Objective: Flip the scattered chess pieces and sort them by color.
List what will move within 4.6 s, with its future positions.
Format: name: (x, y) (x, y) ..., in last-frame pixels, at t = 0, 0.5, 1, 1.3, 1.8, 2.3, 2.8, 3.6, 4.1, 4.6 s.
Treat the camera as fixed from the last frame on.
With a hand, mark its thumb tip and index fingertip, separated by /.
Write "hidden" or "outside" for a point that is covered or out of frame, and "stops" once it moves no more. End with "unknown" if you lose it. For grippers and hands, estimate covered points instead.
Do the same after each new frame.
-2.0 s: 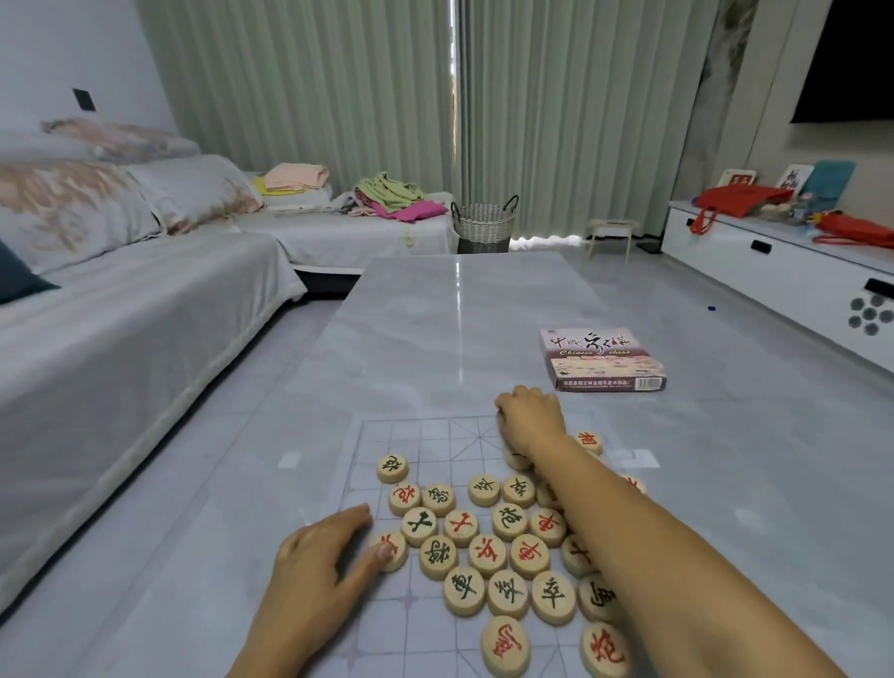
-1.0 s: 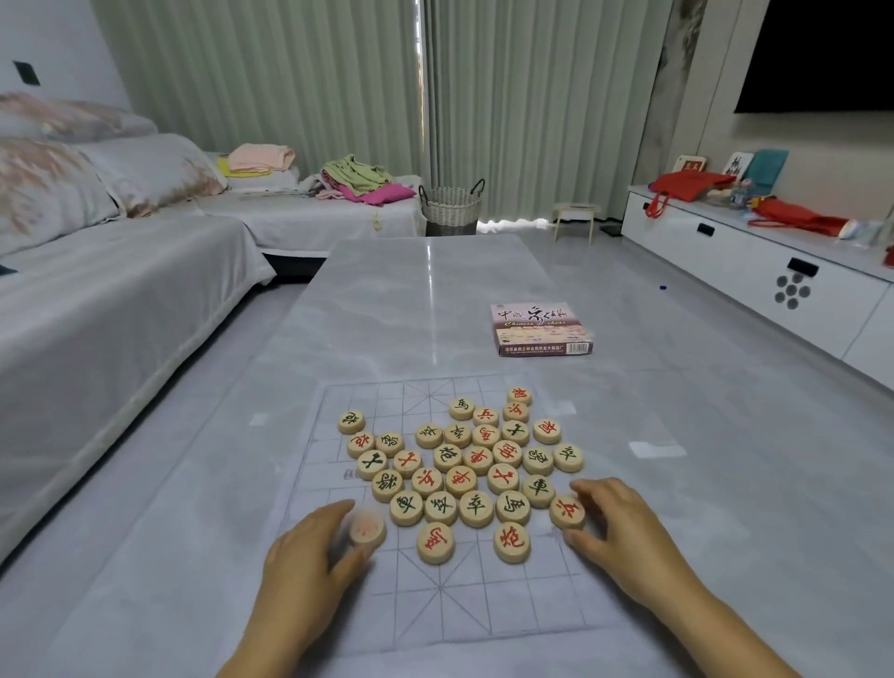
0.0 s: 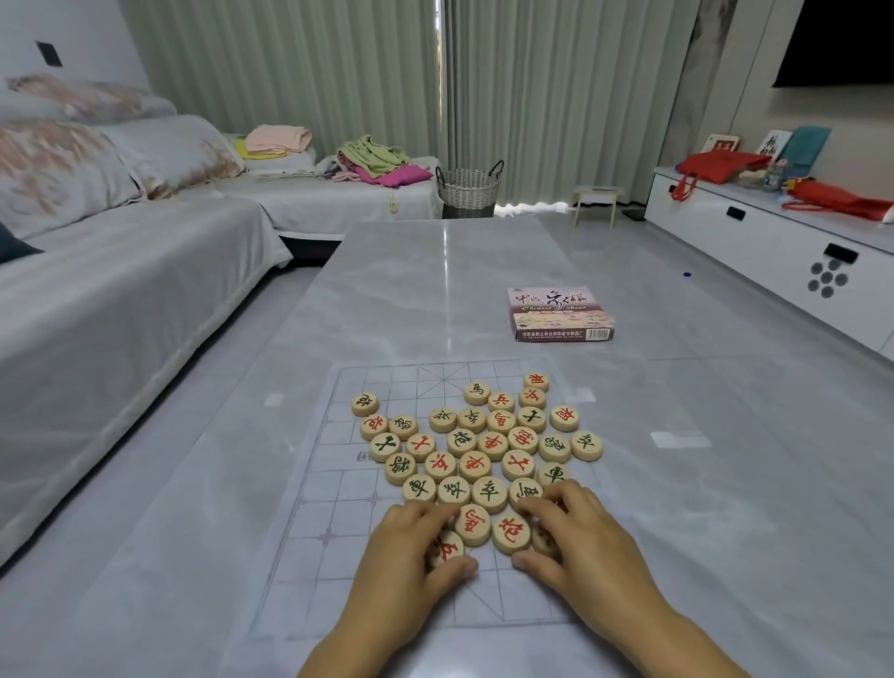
red soldier chess piece: (447, 549) (446, 555) (452, 557) (452, 561) (451, 563) (450, 566) (456, 579) (442, 586) stops
red soldier chess piece: (545, 538) (600, 496) (622, 483) (622, 483) (622, 483) (580, 554) (569, 584) stops
red horse chess piece: (472, 524) (484, 556) stops
red cannon chess piece: (511, 531) (511, 539) (519, 542) (521, 552) (525, 569) stops
red advisor chess piece: (518, 464) (518, 464) (518, 464) (518, 464) (518, 464) (518, 464) (516, 465) (575, 544) stops
red chariot chess piece: (475, 466) (475, 466) (475, 466) (475, 466) (475, 466) (475, 466) (475, 466) (475, 466) (471, 456) (429, 541)
left hand: (481, 545)/(468, 481) (486, 567)/(470, 486) (486, 585)/(478, 493) (490, 590)/(483, 501) (486, 579)/(476, 497) (496, 589)/(479, 509) (483, 563)/(479, 496) (460, 464)/(462, 444) (480, 452)/(465, 439) (441, 536)/(436, 500)
right hand: (504, 546)/(506, 483) (588, 489)/(586, 469) (498, 556)/(501, 508) (570, 497)/(579, 464) (492, 583)/(506, 518) (559, 560)/(558, 533) (504, 456)/(525, 444) (568, 507)/(567, 510) (569, 505)/(570, 509) (571, 494)/(570, 500)

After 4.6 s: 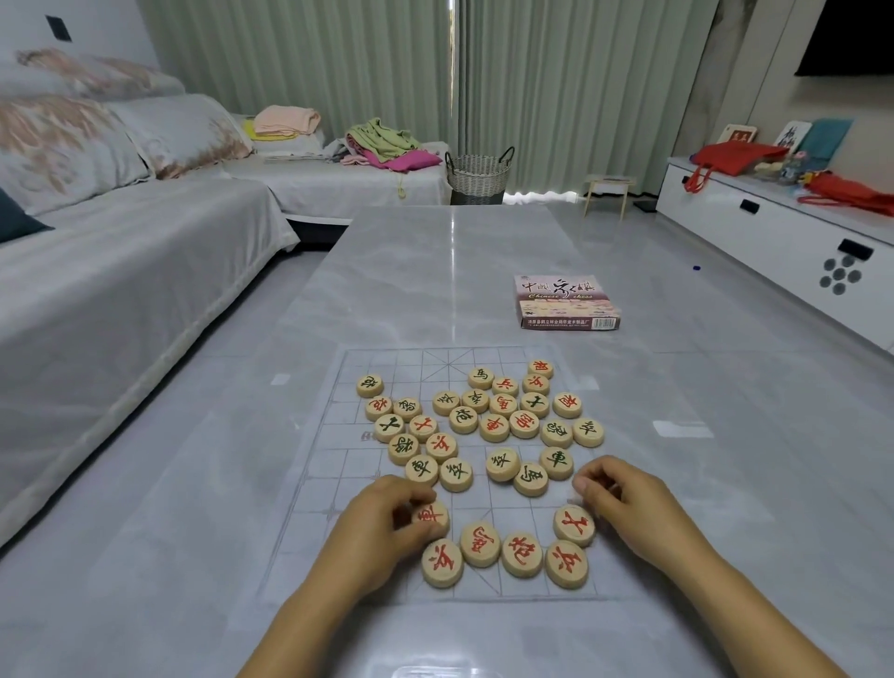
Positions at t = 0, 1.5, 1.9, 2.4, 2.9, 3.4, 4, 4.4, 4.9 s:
red general chess piece: (524, 424) (580, 489) (583, 487) hidden hidden hidden (584, 490) stops
red soldier chess piece: (441, 446) hidden (444, 445) (390, 512) (392, 513) stops
red chariot chess piece: (493, 426) (493, 426) (493, 426) (493, 425) (484, 487) (482, 496) stops
red advisor chess piece: (422, 428) (422, 428) (422, 428) (422, 428) (422, 428) (424, 427) (349, 472) (369, 509) hidden
red horse chess piece: (503, 405) (503, 405) (503, 405) (503, 405) (503, 405) (503, 405) (513, 424) (517, 504) (515, 514)
black horse chess piece: (531, 479) (531, 479) (531, 479) (531, 479) (531, 479) (531, 479) (531, 479) (525, 469) (517, 455)
left hand: (442, 514)/(438, 479) (443, 436)/(447, 422) (441, 440)/(452, 423) (403, 517)/(401, 481) (412, 502)/(402, 471) (424, 422)/(416, 410) (361, 473)/(345, 444) (379, 512)/(371, 481) (406, 503)/(412, 474)
right hand: (572, 478)/(570, 484) (577, 468)/(571, 461) (580, 465)/(575, 461) (487, 422)/(482, 398) (466, 491)/(483, 468) (506, 417)/(509, 409) (502, 428)/(516, 418) (498, 509)/(517, 483) (514, 466)/(516, 466)

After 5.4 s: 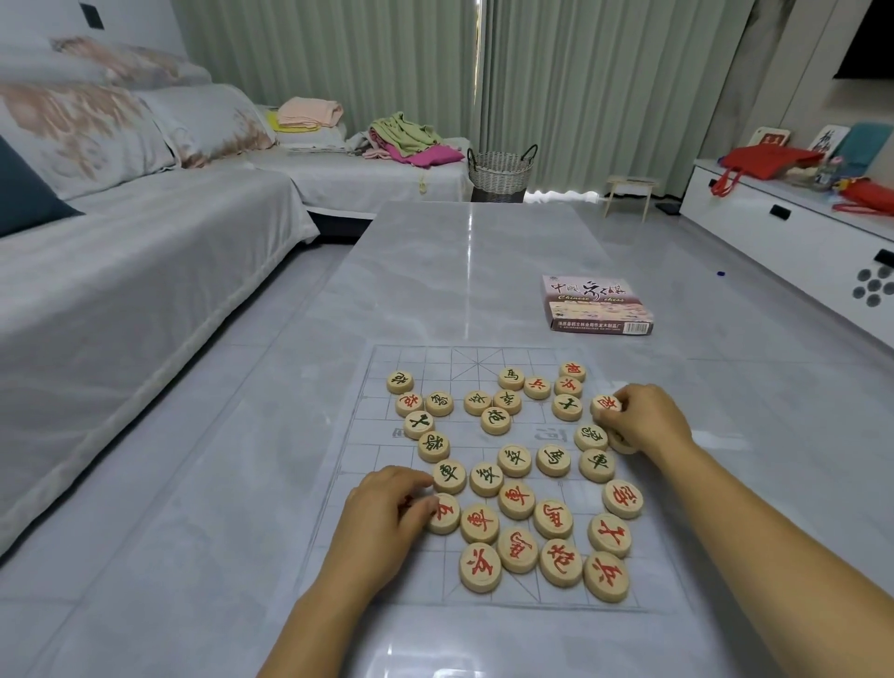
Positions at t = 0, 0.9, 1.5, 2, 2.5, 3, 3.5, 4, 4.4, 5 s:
red advisor chess piece: hidden hidden (403, 514) (403, 514) (403, 514) (403, 514) (407, 518) (407, 517) (405, 534) (406, 550)
red elephant chess piece: (606, 407) (571, 492) stops
red soldier chess piece: (568, 387) (570, 385) (531, 379) (395, 480) (404, 479) (405, 480) (406, 481) (408, 480) (411, 495) hidden
red cannon chess piece: (409, 404) (409, 404) (409, 404) (409, 404) (399, 425) (388, 448) (393, 454) (397, 452) (397, 467) hidden
red elephant chess piece: (571, 372) (571, 372) (571, 372) (571, 372) (571, 372) (571, 372) (568, 372) (576, 384) (422, 426) (391, 446)
left hand: (436, 484)/(437, 465) (415, 477)/(414, 452) (376, 447)/(375, 423) (376, 462)/(388, 454) (393, 460)/(392, 435) (373, 477)/(383, 451) (396, 460)/(395, 444) (395, 459)/(398, 437) (395, 465)/(396, 467) (413, 461)/(399, 430)
right hand: (596, 408)/(611, 410) (576, 383)/(585, 377) (520, 378)/(532, 380) (398, 441)/(410, 433) (393, 397)/(406, 380) (375, 449)/(382, 427) (571, 371)/(564, 355) (573, 376)/(575, 367) (415, 423)/(416, 405) (479, 383)/(469, 385)

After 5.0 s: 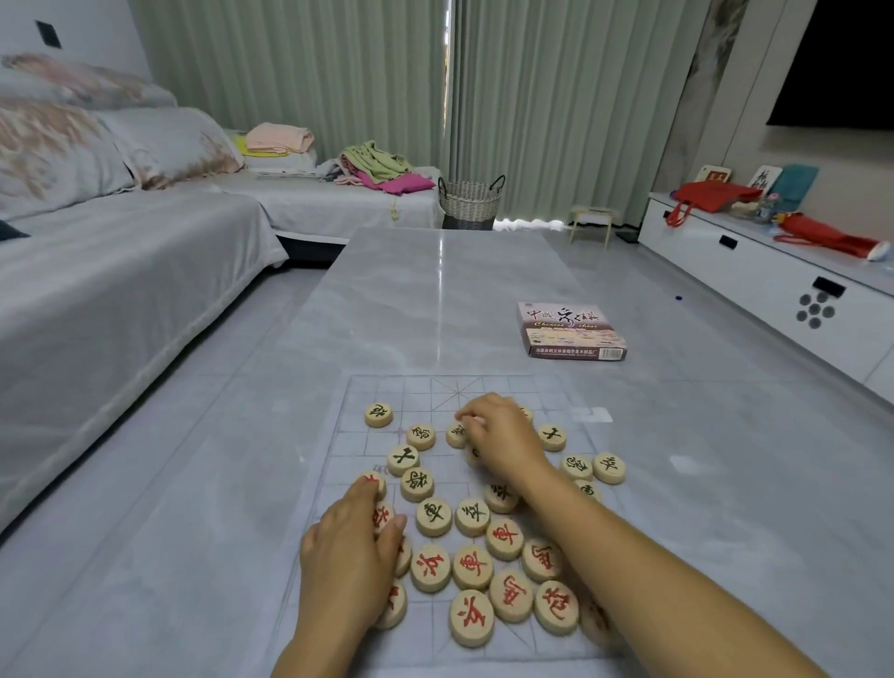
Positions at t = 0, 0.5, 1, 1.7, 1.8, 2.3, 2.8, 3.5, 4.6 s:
red elephant chess piece: (372, 485) (375, 482) (374, 483) (363, 489) (361, 490) (353, 494) (358, 494) (356, 494) (383, 489)
red soldier chess piece: (519, 416) (519, 415) (461, 451) (393, 493) (393, 493) (394, 493) (395, 492) (395, 495) (419, 493)
black chariot chess piece: (433, 516) (433, 516) (433, 516) (433, 516) (433, 516) (433, 516) (429, 491) (441, 456) (442, 456)
black soldier chess piece: (501, 495) (501, 495) (501, 495) (501, 495) (501, 495) (501, 495) (497, 444) hidden hidden
black chariot chess piece: (584, 497) (584, 497) (584, 497) (584, 497) (584, 497) (584, 497) (584, 497) (584, 497) (522, 492)
left hand: (396, 501)/(381, 468) (406, 504)/(381, 462) (408, 504)/(393, 484) (384, 504)/(375, 468) (382, 503)/(374, 464) (399, 507)/(402, 471) (408, 508)/(404, 474) (406, 509)/(403, 469) (466, 546)/(429, 470)
right hand: (462, 415)/(452, 416) (515, 409)/(519, 389) (451, 448)/(449, 418) (420, 461)/(408, 439) (486, 433)/(473, 418) (518, 495)/(500, 469) (435, 492)/(445, 448) (454, 461)/(466, 413) (523, 496)/(531, 427)

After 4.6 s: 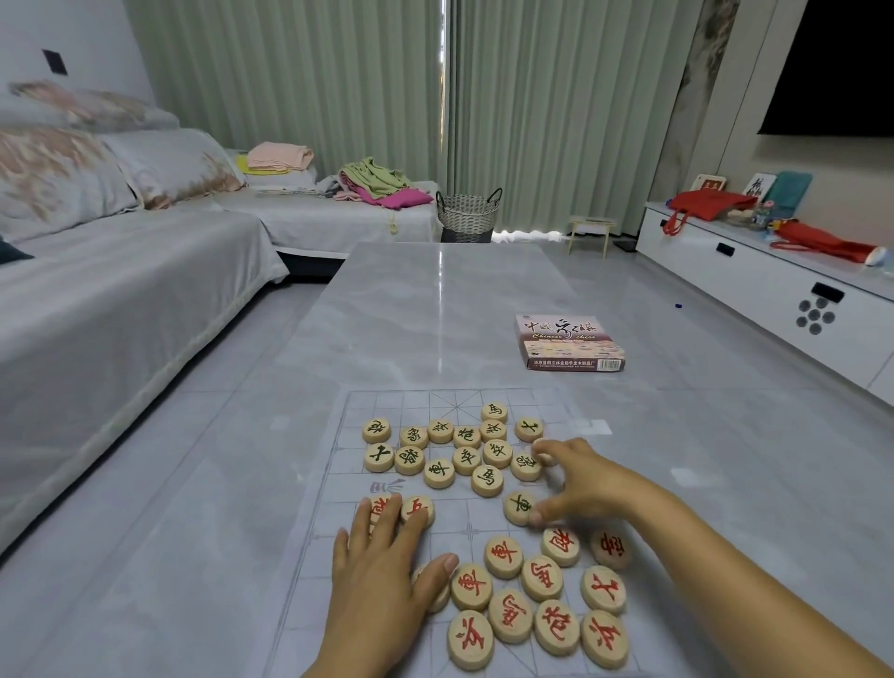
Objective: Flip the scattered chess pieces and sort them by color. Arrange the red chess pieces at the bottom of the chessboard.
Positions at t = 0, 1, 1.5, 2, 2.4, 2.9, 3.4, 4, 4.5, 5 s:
red soldier chess piece: (471, 639) (471, 639) (471, 639) (471, 636) (450, 543) (446, 519) stops
red soldier chess piece: (605, 639) (605, 639) (605, 639) (598, 647) (567, 582) (539, 522) stops
red horse chess piece: (511, 615) (511, 615) (511, 615) (511, 615) (473, 519) (471, 497) stops
red cannon chess piece: (557, 626) (557, 626) (557, 626) (556, 626) (507, 535) (504, 509) stops
red advisor chess piece: (603, 589) (603, 589) (603, 589) (580, 549) (564, 521) (546, 490) stops
red soldier chess piece: (433, 590) (431, 587) (431, 586) (427, 551) (425, 525) (422, 495) stops
red chariot chess piece: (503, 556) (503, 556) (503, 556) (503, 556) (482, 492) (481, 471) stops
red horse chess piece: (542, 577) (542, 577) (542, 577) (542, 577) (527, 528) (512, 481) stops
red elephant chess piece: (560, 544) (560, 544) (560, 544) (554, 543) (509, 477) (506, 455) stops
red elephant chess piece: (380, 507) (386, 508) (387, 505) (388, 511) (397, 464) (399, 447) stops
red soldier chess piece: (416, 510) (423, 511) (423, 510) (425, 515) (422, 478) (422, 461) stops
left hand: (462, 565)/(427, 486) (450, 566)/(434, 488) (453, 546)/(433, 492) (510, 676)/(465, 523) (503, 552)/(456, 473) (398, 501)/(357, 456) (380, 528)/(358, 489) (398, 528)/(375, 484) stops
right hand: (523, 511)/(530, 440) (424, 433)/(416, 406) (465, 428)/(453, 402) outside/(544, 545) (504, 557)/(496, 473) (560, 458)/(565, 433) (571, 470)/(556, 464) (572, 470)/(557, 468) (582, 467)/(563, 462) (557, 469)/(551, 462)

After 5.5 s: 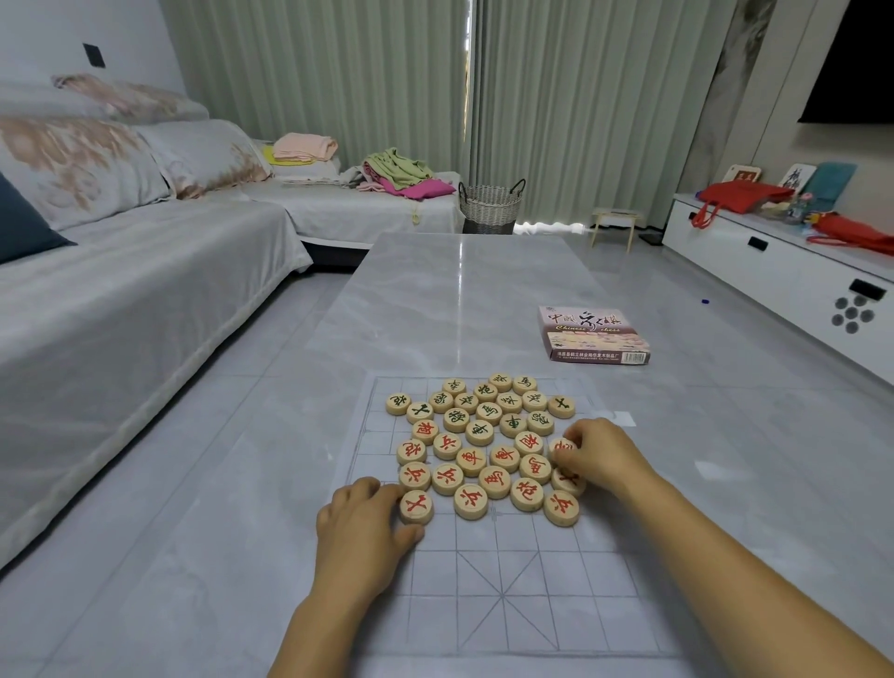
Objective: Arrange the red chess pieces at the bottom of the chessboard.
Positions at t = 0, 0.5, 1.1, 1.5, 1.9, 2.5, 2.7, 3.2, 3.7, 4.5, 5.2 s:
red advisor chess piece: (568, 481) (568, 481) (568, 481) (568, 481) (583, 482) (570, 632) (570, 628) (572, 645) stops
red general chess piece: (563, 450) (509, 630) (509, 640) stops
red advisor chess piece: (415, 506) (415, 508) (416, 510) (417, 510) (417, 514) (432, 629) (434, 627) (452, 636) stops
left hand: (423, 507)/(407, 467) (420, 516)/(403, 476) (422, 516)/(403, 472) (424, 512)/(405, 468) (426, 506)/(410, 479) (459, 628)/(425, 580) (451, 622)/(438, 554) (467, 633)/(452, 557) (467, 634)/(453, 569) (479, 648)/(450, 570) (446, 592)/(443, 592)
right hand: (558, 450)/(567, 452) (486, 642)/(486, 576) (494, 672)/(484, 590) (581, 482)/(565, 447) (576, 493)/(573, 463) (561, 646)/(545, 568) (546, 645)/(560, 591) outside/(541, 592) outside/(538, 599) outside/(546, 604) (560, 486)/(557, 477)

